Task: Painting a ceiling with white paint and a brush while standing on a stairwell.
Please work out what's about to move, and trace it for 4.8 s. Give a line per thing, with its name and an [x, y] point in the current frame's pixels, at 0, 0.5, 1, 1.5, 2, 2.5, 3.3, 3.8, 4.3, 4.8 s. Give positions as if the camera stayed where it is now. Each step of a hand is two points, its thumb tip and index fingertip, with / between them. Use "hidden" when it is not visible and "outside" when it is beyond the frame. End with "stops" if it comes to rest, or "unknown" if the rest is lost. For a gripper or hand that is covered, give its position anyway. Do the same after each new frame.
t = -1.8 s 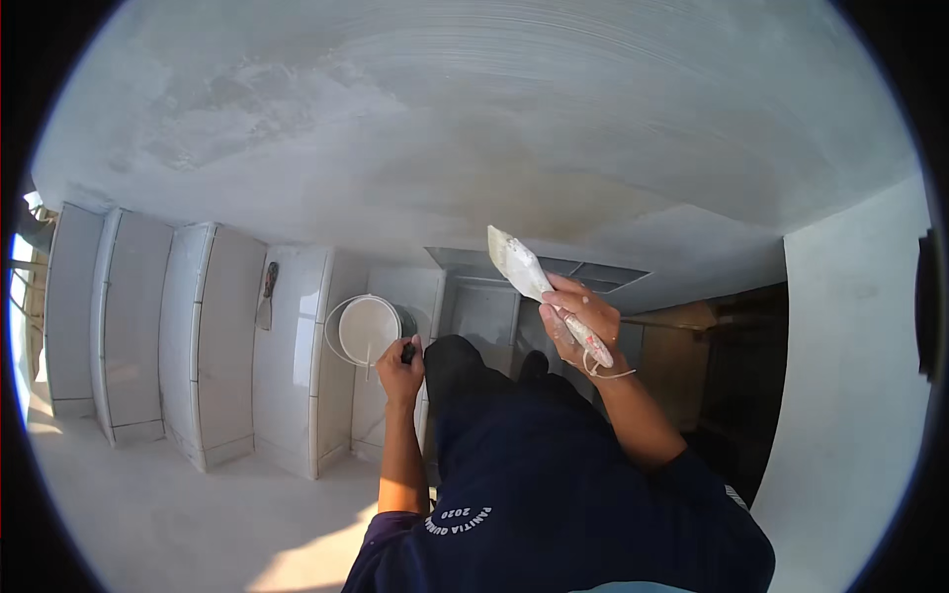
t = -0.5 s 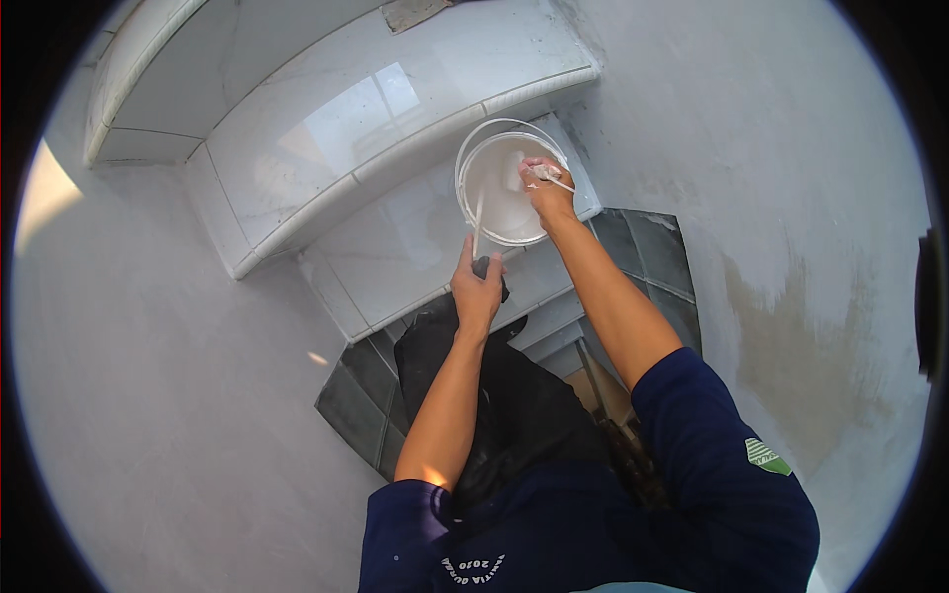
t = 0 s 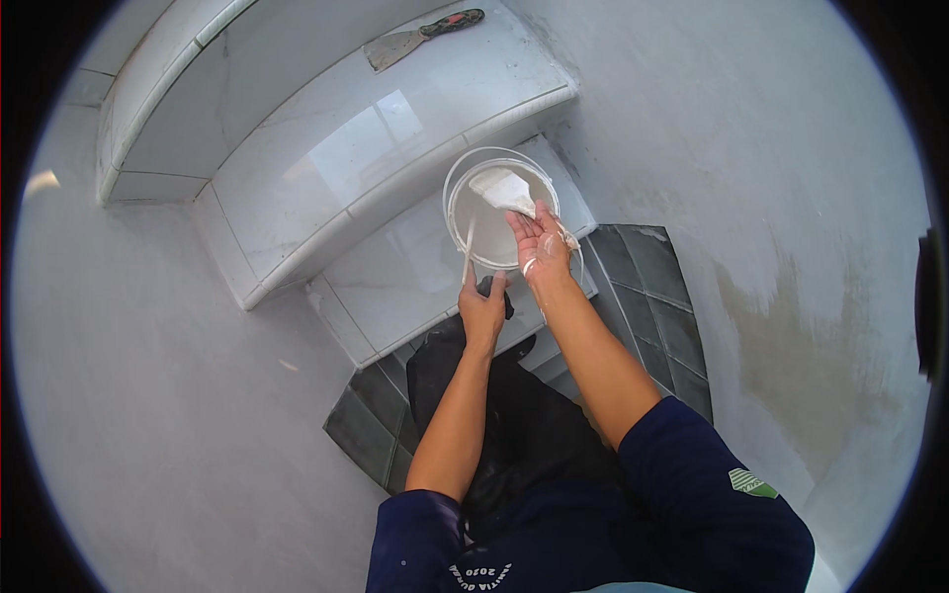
white paintbrush with string loop: [522, 203] [827, 446] [808, 574] [822, 558] [807, 570] [823, 566] [808, 557] [822, 546] [783, 560] [803, 555]
small black handheld object: [494, 294] [695, 381] [765, 453] [772, 450] [766, 459] [767, 450] [759, 457] [755, 459] [750, 466] [758, 471]
left hand: [501, 274]/[475, 261] [715, 376]/[703, 366] [775, 455]/[770, 440] [781, 451]/[778, 438] [773, 460]/[770, 447] [775, 450]/[771, 439] [769, 456]/[765, 442] [765, 458]/[761, 443] [760, 464]/[756, 449] [766, 470]/[762, 455]
right hand: [542, 203]/[539, 203] [822, 458]/[825, 454] [806, 573]/[807, 576] [821, 554]/[824, 558] [806, 568]/[809, 572] [821, 563]/[823, 567] [805, 555]/[808, 560] [817, 545]/[822, 550] [785, 557]/[788, 558] [798, 555]/[802, 558]

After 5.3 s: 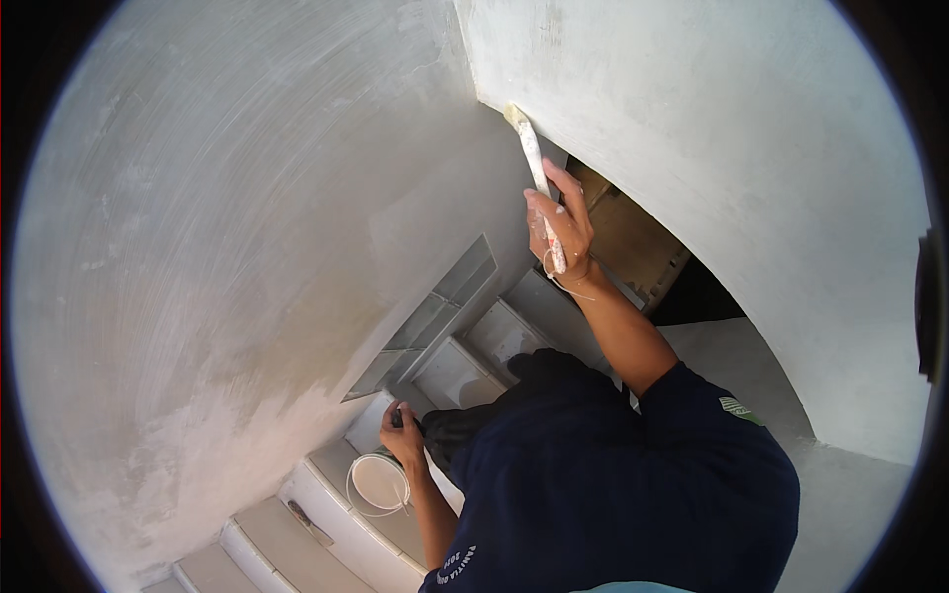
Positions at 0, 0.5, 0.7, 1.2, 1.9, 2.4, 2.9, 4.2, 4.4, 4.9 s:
white paintbrush with string loop: [540, 182] [534, 245] [541, 196] [424, 260] [333, 309] [216, 501] [322, 345] [179, 584] [152, 533] [154, 569]
small black handheld object: [397, 420] [388, 436] [390, 442] [395, 432] [383, 448] [365, 496] [356, 509] [358, 505] [361, 515] [362, 533]
left hand: [404, 403]/[398, 400] [390, 422]/[385, 420] [393, 426]/[387, 424] [400, 416]/[392, 414] [385, 432]/[378, 430] [361, 483]/[358, 481] [350, 498]/[347, 496] [351, 494]/[346, 491] [355, 506]/[351, 504] [354, 526]/[352, 523]
right hand: [532, 203]/[530, 194] [524, 261]/[523, 252] [524, 204]/[527, 195] [436, 281]/[430, 268] [346, 326]/[338, 314] [234, 512]/[215, 514] [327, 363]/[324, 335] [190, 579]/[179, 584] [159, 533]/[145, 532] [160, 576]/[144, 546]

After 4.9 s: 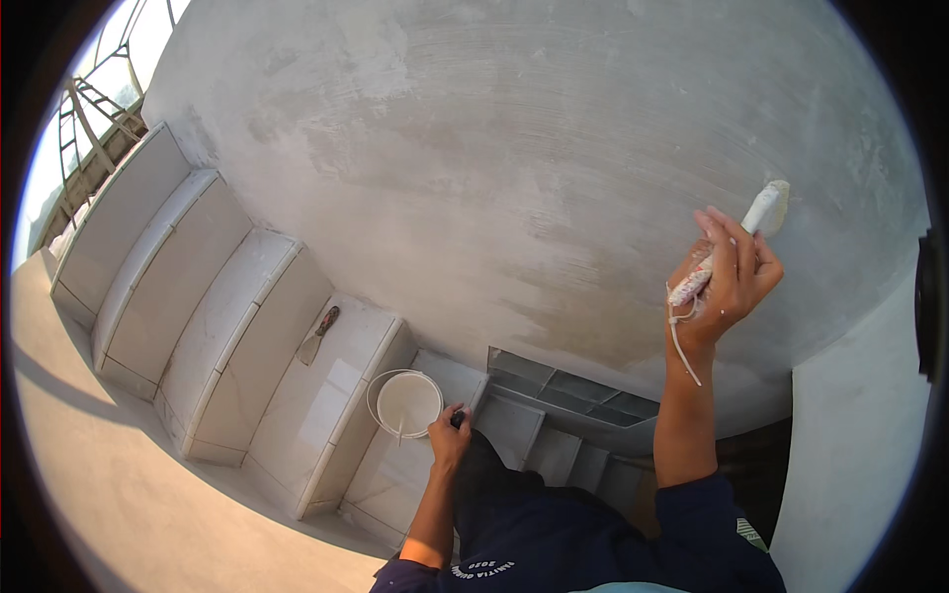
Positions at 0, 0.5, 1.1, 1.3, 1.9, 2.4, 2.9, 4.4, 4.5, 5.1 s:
white paintbrush with string loop: [730, 245] [414, 183] [692, 214] [531, 199] [851, 255] [832, 230] [629, 201] [847, 355] [836, 344] [777, 341]
small black handheld object: [457, 420] [444, 420] [446, 435] [505, 415] [469, 422] [506, 420] [472, 431] [516, 415] [519, 417] [524, 419]
left hand: [467, 410]/[461, 405] [453, 410]/[447, 407] [457, 424]/[451, 421] [519, 404]/[512, 398] [482, 412]/[476, 408] [519, 413]/[513, 407] [485, 423]/[479, 419] [529, 410]/[519, 404] [533, 410]/[523, 405] [538, 410]/[531, 406]
right hand: [687, 233]/[700, 219] [413, 198]/[407, 185] [661, 232]/[672, 212] [533, 230]/[531, 206] [832, 259]/[851, 244] [833, 232]/[833, 216] [603, 231]/[616, 204] [836, 357]/[843, 352] [822, 344]/[831, 337] [773, 349]/[779, 344]

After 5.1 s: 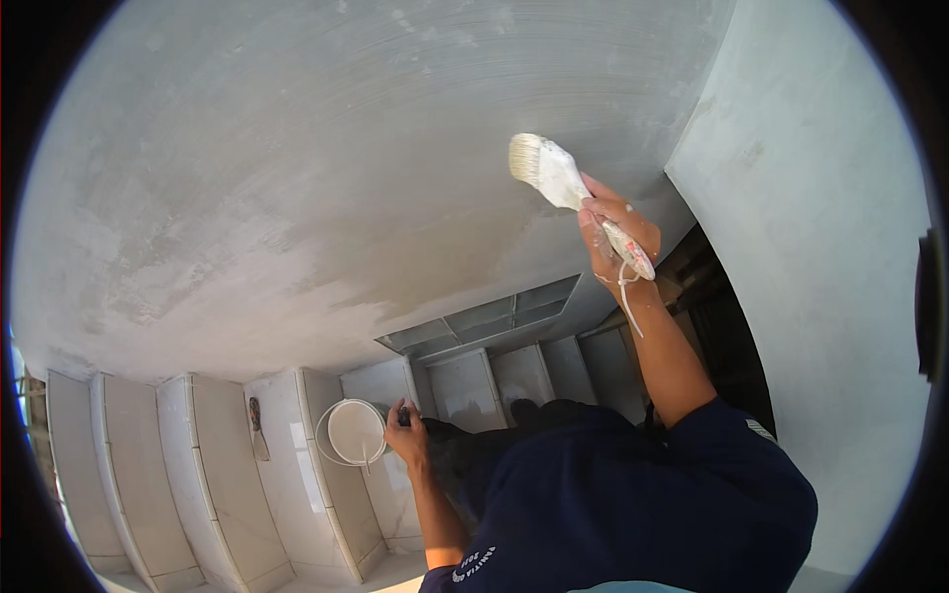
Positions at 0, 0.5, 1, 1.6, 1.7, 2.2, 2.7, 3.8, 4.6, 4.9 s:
white paintbrush with string loop: [581, 200] [327, 305] [657, 220] [271, 436] [286, 437] [330, 457] [335, 455] [319, 452] [487, 267] [310, 311]
small black handheld object: [403, 417] [420, 409] [392, 423] [397, 452] [388, 465] [379, 488] [383, 492] [379, 480] [387, 435] [381, 447]
left hand: [409, 402]/[403, 400] [426, 392]/[420, 391] [394, 410]/[389, 409] [398, 444]/[396, 443] [386, 455]/[386, 455] [374, 482]/[377, 481] [375, 485]/[379, 483] [374, 471]/[378, 470] [391, 422]/[393, 421] [385, 437]/[387, 435]
right hand: [583, 214]/[586, 202] [345, 323]/[336, 316] [641, 219]/[645, 209] [280, 444]/[270, 443] [291, 442]/[284, 441] [331, 465]/[329, 461] [334, 461]/[333, 458] [329, 453]/[321, 453] [490, 280]/[493, 266] [303, 324]/[295, 320]

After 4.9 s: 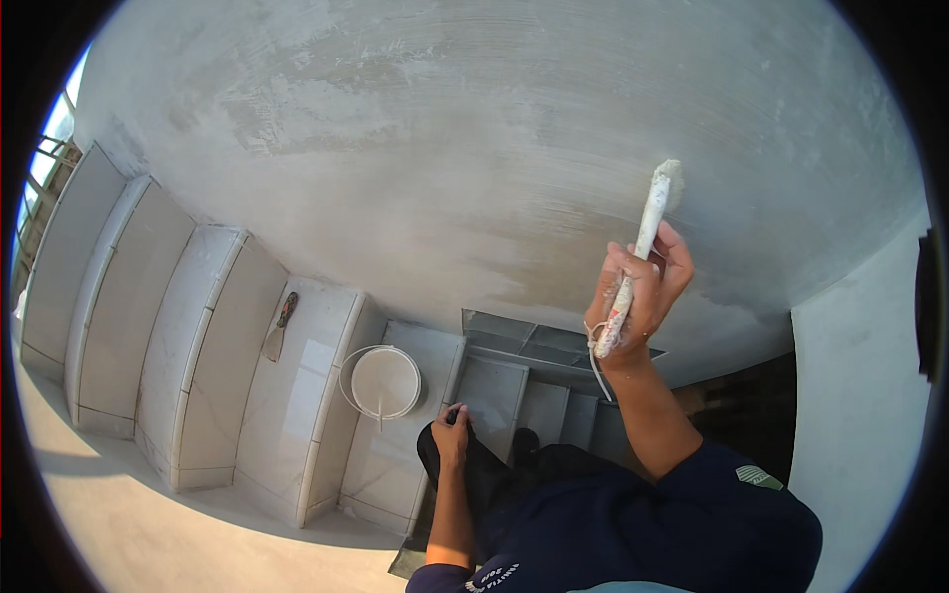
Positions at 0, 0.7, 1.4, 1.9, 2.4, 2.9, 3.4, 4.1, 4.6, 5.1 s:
white paintbrush with string loop: [639, 255] [807, 315] [614, 218] [662, 271] [815, 309] [555, 218] [857, 344] [683, 156] [839, 244] [799, 245]
small black handheld object: [452, 417] [443, 396] [455, 409] [475, 420] [489, 411] [505, 407] [468, 416] [461, 436] [448, 437] [515, 406]
left hand: [464, 409]/[463, 406] [453, 386]/[452, 384] [465, 397]/[460, 395] [488, 403]/[483, 400] [502, 400]/[496, 397] [519, 393]/[512, 389] [485, 405]/[478, 402] [473, 426]/[466, 422] [465, 420]/[458, 417] [529, 392]/[521, 389]
right hand: [608, 261]/[611, 252] [802, 324]/[807, 309] [611, 230]/[619, 218] [634, 281]/[647, 267] [813, 318]/[814, 309] [556, 253]/[570, 225] [852, 336]/[855, 329] [663, 182]/[681, 161] [820, 226]/[831, 214] [783, 258]/[806, 248]

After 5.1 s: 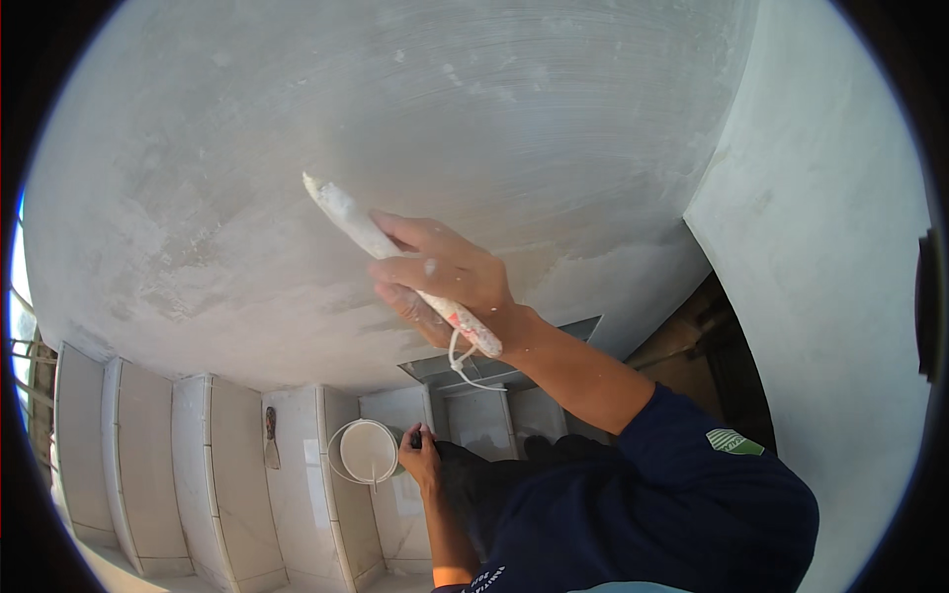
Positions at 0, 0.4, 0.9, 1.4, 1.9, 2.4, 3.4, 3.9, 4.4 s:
white paintbrush with string loop: [397, 262] [649, 216] [612, 232] [540, 275] [668, 265] [353, 339] [270, 327] [687, 261] [267, 358]
small black handheld object: [417, 439] [429, 429] [434, 433] [440, 424] [423, 435] [419, 456] [413, 440] [395, 443] [412, 461]
left hand: [422, 425]/[420, 423] [437, 415]/[434, 415] [446, 419]/[441, 417] [451, 410]/[446, 408] [432, 422]/[428, 421] [423, 440]/[420, 439] [417, 427]/[414, 426] [400, 430]/[398, 430] [415, 451]/[412, 450]
right hand: [387, 285]/[389, 267] [617, 220]/[627, 208] [608, 244]/[617, 232] [532, 303]/[533, 285] [657, 270]/[662, 261] [361, 354]/[352, 339] [275, 340]/[265, 324] [678, 252]/[683, 240] [283, 370]/[276, 364]

